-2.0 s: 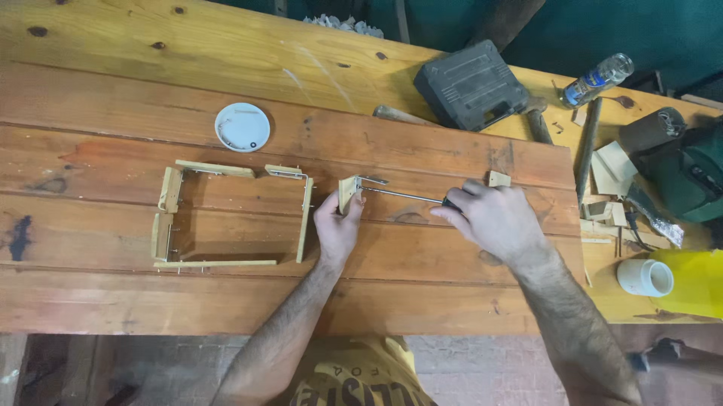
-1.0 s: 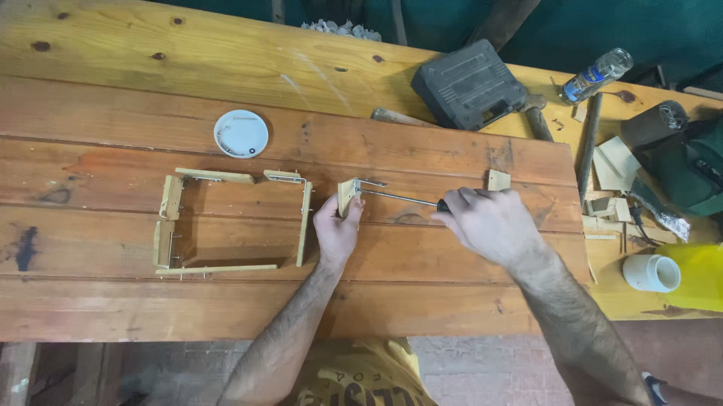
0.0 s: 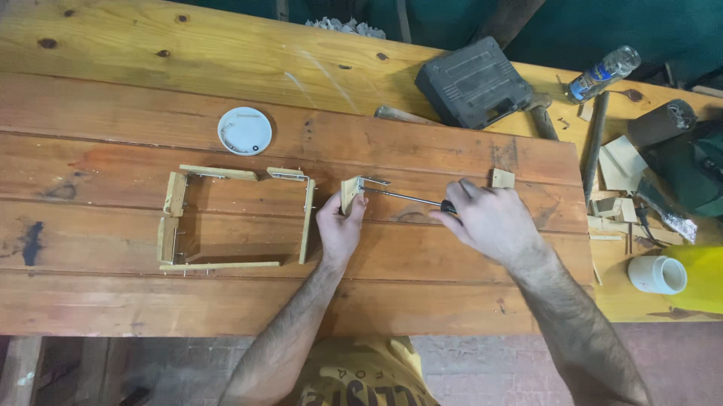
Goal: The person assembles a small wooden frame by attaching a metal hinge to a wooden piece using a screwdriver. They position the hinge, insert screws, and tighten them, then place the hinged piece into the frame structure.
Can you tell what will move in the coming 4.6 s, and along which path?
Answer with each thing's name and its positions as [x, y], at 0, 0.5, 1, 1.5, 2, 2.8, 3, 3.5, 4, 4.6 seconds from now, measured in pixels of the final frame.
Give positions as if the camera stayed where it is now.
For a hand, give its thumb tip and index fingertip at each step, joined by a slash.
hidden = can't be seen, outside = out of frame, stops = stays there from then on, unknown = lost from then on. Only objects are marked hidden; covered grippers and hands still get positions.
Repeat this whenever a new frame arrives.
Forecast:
screwdriver with black and green handle: [436, 204] [435, 204] [435, 202] [436, 205] [449, 209] [440, 219] stops
right hand: [436, 215]/[456, 204] [438, 211]/[458, 211] [433, 215]/[453, 201] [440, 218]/[456, 201] [448, 217]/[458, 210] [443, 225]/[454, 217] [449, 226]/[454, 218] [452, 224]/[457, 224] [445, 224]/[451, 224] [444, 232]/[455, 227]

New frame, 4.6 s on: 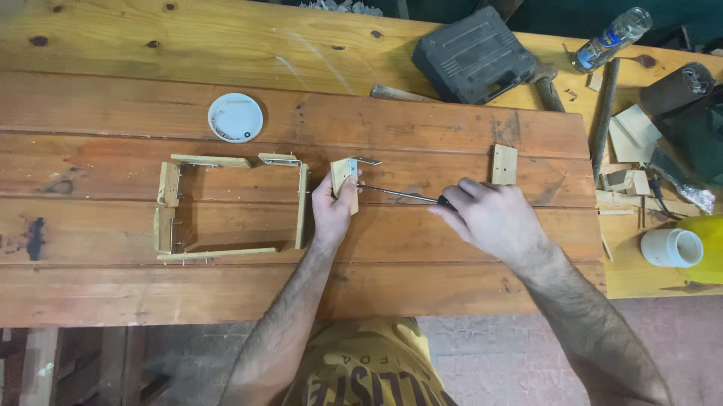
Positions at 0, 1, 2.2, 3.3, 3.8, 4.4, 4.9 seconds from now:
left hand: [352, 178]/[355, 173] [322, 171]/[350, 170] stops
right hand: [439, 208]/[451, 202] [439, 208]/[455, 203] [433, 217]/[445, 196] [427, 215]/[439, 188] [439, 215]/[443, 198] [431, 210]/[441, 196] [434, 208]/[446, 203]

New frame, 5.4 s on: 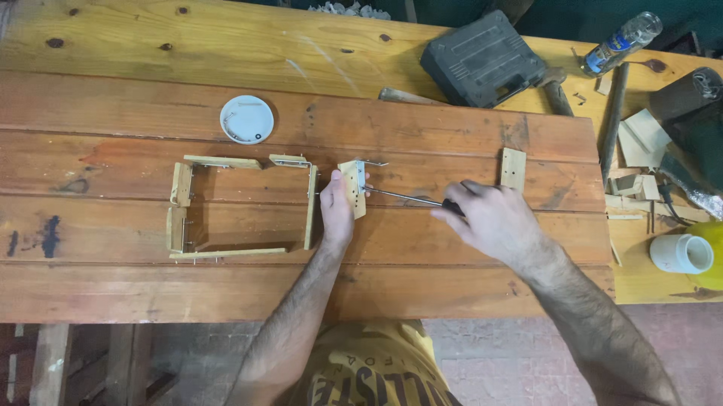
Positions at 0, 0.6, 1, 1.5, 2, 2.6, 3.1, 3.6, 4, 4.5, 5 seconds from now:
screwdriver with black and green handle: [436, 203] [437, 204] [441, 210] [442, 212] [450, 214] [435, 199] [434, 200] [433, 192] stops
wooden piece with metal hinge: [354, 188] [356, 190] [359, 190] [360, 191] [366, 194] [365, 194] [372, 199] [413, 213] [425, 214] [437, 220] [434, 229]
small wooden piece with drilled holes: [513, 168] [513, 168] [513, 168] [513, 168] [513, 168] [513, 168] [513, 168] [513, 168] [512, 165] [479, 181] [456, 179]
left hand: [334, 171]/[362, 174] [337, 174]/[364, 175] [343, 173]/[368, 174] [343, 174]/[368, 175] [349, 175]/[373, 178] [364, 179]/[368, 173] [381, 189]/[371, 166] [424, 203]/[422, 181] [441, 203]/[439, 184] [453, 202]/[454, 179] [455, 205]/[457, 190]
right hand: [440, 211]/[454, 205] [454, 211]/[461, 210] [447, 222]/[453, 228] [450, 222]/[455, 215] [460, 227]/[458, 217] [435, 211]/[443, 198] [434, 214]/[441, 200] [497, 184]/[524, 174] [509, 185]/[537, 163] [492, 175]/[500, 159] [475, 173]/[482, 158]

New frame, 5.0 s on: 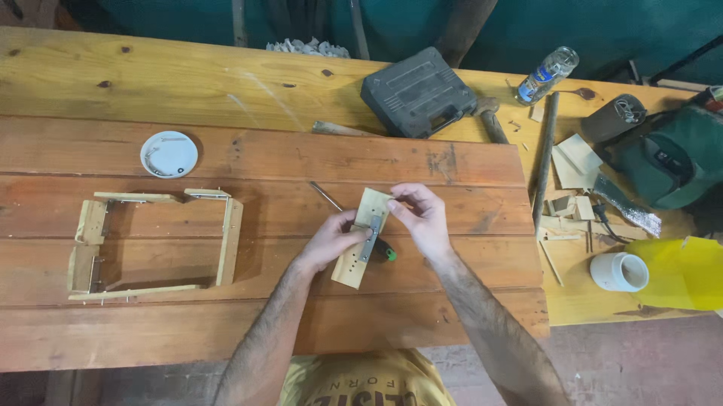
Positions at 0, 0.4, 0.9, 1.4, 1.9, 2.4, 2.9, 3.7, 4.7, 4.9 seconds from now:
wooden piece with metal hinge: [352, 261] [356, 255] [361, 250] stops
small wooden piece with drilled holes: [373, 210] [365, 210] [362, 204] [361, 206] [360, 207] stops
left hand: [372, 236]/[375, 221] [371, 229]/[372, 216] [368, 231]/[368, 233] [369, 230]/[369, 232] [367, 231]/[367, 235] stops
right hand: [390, 204]/[395, 190] [377, 206]/[374, 208] [377, 201]/[371, 200] [376, 199]/[369, 202] [372, 201]/[367, 204] [373, 200]/[368, 203] [371, 201]/[363, 200] stops

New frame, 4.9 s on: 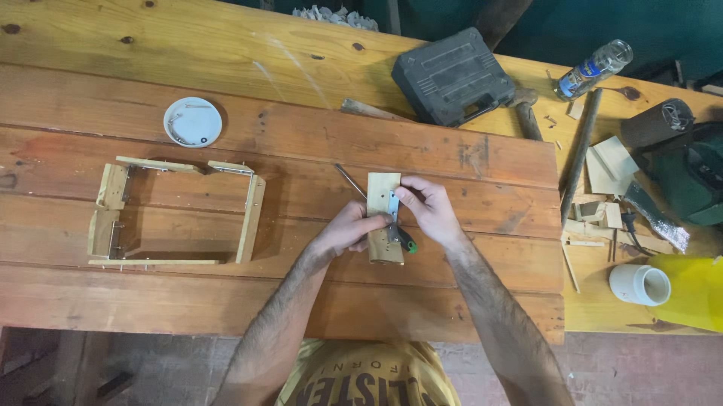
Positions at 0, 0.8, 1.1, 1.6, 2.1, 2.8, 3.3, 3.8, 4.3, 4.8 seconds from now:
wooden piece with metal hinge: [385, 241] [384, 241] [378, 244] [371, 239] [333, 235] [304, 240] [304, 238] [302, 238] [318, 238] [389, 243]
small wooden piece with drilled holes: [383, 195] [379, 195] [373, 196] [357, 192] [311, 190] [294, 193] [293, 193] [291, 189] [312, 189] [376, 194]
small metal screw: hidden hidden hidden hidden hidden hidden hidden hidden [285, 152] [419, 207]
left hand: [390, 218]/[387, 227] [393, 217]/[392, 220] [385, 214]/[384, 213] [372, 207]/[368, 205] [332, 200]/[328, 201] [315, 203]/[310, 209] [315, 202]/[310, 207] [314, 202]/[309, 207] [334, 199]/[330, 204] [392, 212]/[387, 204]
right hand: [397, 188]/[388, 186] [393, 186]/[385, 185] [386, 188]/[381, 188] [366, 182]/[364, 186] [268, 138]/[262, 132] [184, 127]/[178, 125] [186, 131]/[184, 129] [195, 131]/[189, 124] [287, 157]/[285, 151] [421, 213]/[426, 203]

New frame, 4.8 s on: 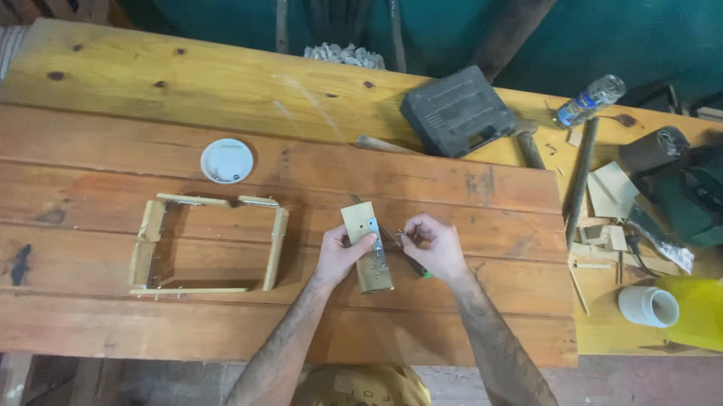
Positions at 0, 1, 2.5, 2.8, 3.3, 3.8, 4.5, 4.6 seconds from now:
wooden piece with metal hinge: [374, 270] [392, 268] stops
small wooden piece with drilled holes: [359, 222] [380, 222] stops
left hand: [375, 239]/[371, 232] [394, 238]/[390, 232] [392, 240]/[389, 232] [394, 240]/[391, 232] [391, 242]/[391, 233] [392, 243]/[390, 235] stops
right hand: [402, 239]/[407, 230] [399, 235]/[402, 227] [394, 232]/[393, 230] [393, 231]/[394, 227] [392, 230]/[398, 227] [390, 231]/[393, 230] [400, 224]/[396, 219] [405, 230]/[404, 225]

